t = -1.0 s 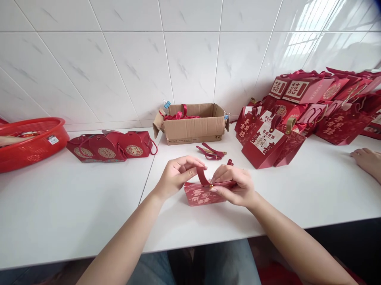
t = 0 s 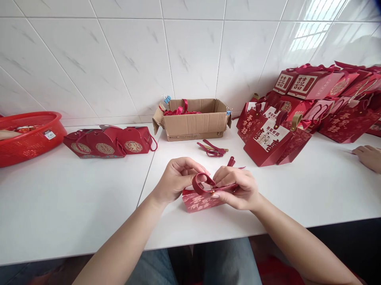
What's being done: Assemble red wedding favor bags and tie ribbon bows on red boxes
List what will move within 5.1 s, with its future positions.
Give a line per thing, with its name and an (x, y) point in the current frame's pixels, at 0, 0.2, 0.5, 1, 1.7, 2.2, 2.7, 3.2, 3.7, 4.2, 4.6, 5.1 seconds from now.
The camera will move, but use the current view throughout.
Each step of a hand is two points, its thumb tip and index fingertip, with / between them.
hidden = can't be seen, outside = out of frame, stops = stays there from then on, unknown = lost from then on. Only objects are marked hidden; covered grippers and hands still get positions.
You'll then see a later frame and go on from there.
red floral wedding favor bag: (204, 199) (203, 199) (204, 199) (205, 199) (211, 171) (209, 167) (209, 165) (210, 166) (211, 167) (211, 168) (208, 174) (202, 177)
dark red handle strap: (201, 183) (201, 183) (200, 184) (201, 186) (199, 179) (200, 182) (198, 179) (199, 173) (199, 176) (200, 178) (197, 163) (197, 151)
left hand: (207, 179)/(200, 175) (206, 179)/(201, 176) (205, 181)/(201, 176) (203, 186)/(204, 184) (204, 178)/(207, 180) (199, 179)/(205, 184) (199, 177)/(204, 181) (203, 176)/(209, 172) (203, 175)/(207, 175) (203, 174)/(205, 178) (200, 167)/(201, 156) (189, 154)/(190, 156)
right hand: (213, 195)/(222, 194) (213, 195)/(222, 195) (213, 196)/(221, 194) (215, 195)/(221, 193) (214, 180)/(212, 174) (214, 180)/(207, 178) (213, 175)/(209, 174) (215, 173)/(214, 177) (215, 174)/(215, 178) (216, 175)/(215, 179) (209, 178)/(215, 155) (211, 187)/(206, 168)

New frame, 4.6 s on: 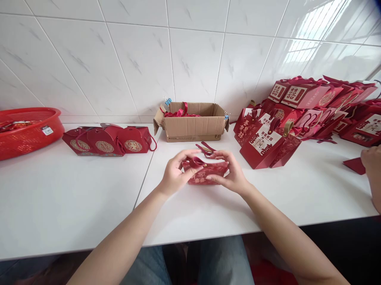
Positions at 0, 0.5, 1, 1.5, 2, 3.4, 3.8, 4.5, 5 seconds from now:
red floral wedding favor bag: (207, 173) (200, 176) (206, 196) (209, 170) (241, 140) (239, 133) (245, 126) (204, 145) (198, 153)
dark red handle strap: (197, 162) (197, 152) (189, 161) (203, 140) hidden hidden hidden hidden hidden
left hand: (200, 166)/(200, 156) (190, 154)/(190, 156) (183, 152)/(189, 164) (174, 146)/(180, 150) (179, 148)/(182, 154) (199, 174)/(197, 167) (199, 174)/(197, 165) (187, 157)/(188, 150) (198, 162)/(185, 141)
right hand: (208, 177)/(214, 156) (208, 186)/(204, 168) (218, 194)/(201, 176) (217, 171)/(211, 161) (233, 153)/(248, 147) (224, 147)/(226, 140) (236, 141)/(240, 130) (223, 144)/(218, 140) (208, 153)/(207, 147)

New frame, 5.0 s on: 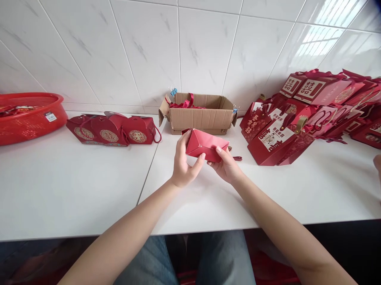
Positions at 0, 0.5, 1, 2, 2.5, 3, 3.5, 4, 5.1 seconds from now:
red floral wedding favor bag: (207, 146) (202, 147) (208, 140) (246, 128) stops
red floral wedding favor bag: hidden hidden (133, 139) (133, 139) (133, 139) (121, 135) (134, 134) (211, 159) (204, 164)
left hand: (205, 155)/(193, 132) (204, 153)/(195, 134) (202, 153)/(194, 134) (201, 158)/(198, 141) (193, 151)/(188, 133) (141, 139)/(98, 126) (138, 136)/(124, 131) (210, 161)/(204, 147) (194, 150)/(192, 148)
right hand: (216, 146)/(215, 140) (213, 147)/(214, 142) (232, 138)/(227, 135) (239, 145)/(240, 144) (235, 145)/(236, 140) (231, 142)/(233, 139) (225, 144)/(227, 139) (226, 144)/(224, 142) (219, 152)/(221, 147)

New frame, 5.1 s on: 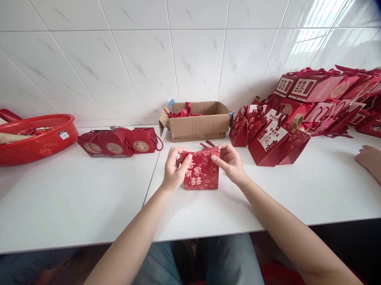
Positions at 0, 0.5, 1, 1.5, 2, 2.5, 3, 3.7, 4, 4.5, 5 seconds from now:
red floral wedding favor bag: (201, 169) (195, 166) (189, 164) (189, 163) (187, 158) (196, 154) stops
dark red handle strap: (227, 166) (227, 166) (227, 166) (226, 165) (215, 154) (209, 160) (201, 157) (201, 156) (198, 158) stops
left hand: (190, 156)/(190, 155) (185, 152)/(185, 151) (181, 151)/(178, 153) (181, 151)/(178, 155) (180, 150)/(176, 146) (199, 166)/(199, 159) (204, 170)/(205, 169) (200, 166)/(203, 168) (198, 163)/(198, 165) (199, 164)/(199, 163) (202, 165)/(201, 166)
right hand: (214, 157)/(217, 152) (228, 142)/(219, 145) (228, 155)/(222, 154) (228, 178)/(229, 171) (218, 161)/(222, 162) (213, 165)/(210, 164) (209, 165)/(209, 167) (208, 164)/(208, 167) (203, 162)/(208, 164) (204, 165)/(203, 163) (207, 162)/(205, 164)

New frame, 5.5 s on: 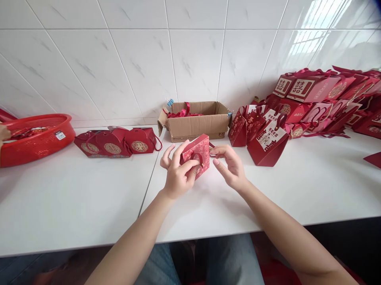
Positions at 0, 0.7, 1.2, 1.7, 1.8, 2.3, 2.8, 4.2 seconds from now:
red floral wedding favor bag: (196, 154) (196, 153) (193, 159) (199, 166) (199, 166) (200, 173) stops
dark red handle strap: (197, 159) (198, 179) (210, 181) (209, 182) (209, 181) (217, 177) (206, 162) hidden
left hand: (195, 164)/(199, 166) (193, 170)/(194, 173) (193, 159)/(178, 142) (191, 160)/(191, 154) (190, 159)/(185, 146) (194, 162)/(194, 162) (195, 164)/(196, 164) (196, 165)/(197, 164)
right hand: (214, 162)/(210, 158) (201, 172)/(200, 170) (217, 162)/(217, 162) (215, 164)/(216, 163) (215, 164)/(216, 163) (208, 160)/(209, 161) (208, 165)/(206, 167) (209, 166)/(209, 168)

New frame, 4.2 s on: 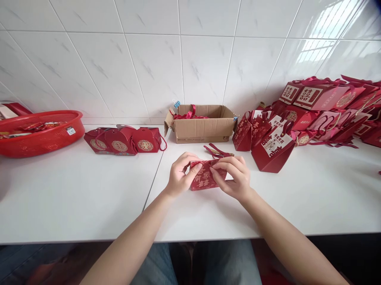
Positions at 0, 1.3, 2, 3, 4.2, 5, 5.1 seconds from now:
red floral wedding favor bag: (206, 175) (213, 172) (216, 165) (209, 177) (205, 196) (206, 193) (205, 191)
dark red handle strap: hidden hidden hidden (199, 156) (204, 172) (203, 177) (202, 178)
left hand: (202, 166)/(203, 165) (223, 185)/(213, 182) (211, 177)/(209, 182) (185, 145)/(185, 144) (212, 171)/(209, 170) (207, 176)/(207, 177) (205, 176)/(207, 179)
right hand: (214, 168)/(215, 170) (217, 162)/(221, 165) (223, 153)/(227, 159) (215, 169)/(219, 171) (210, 186)/(215, 186) stops

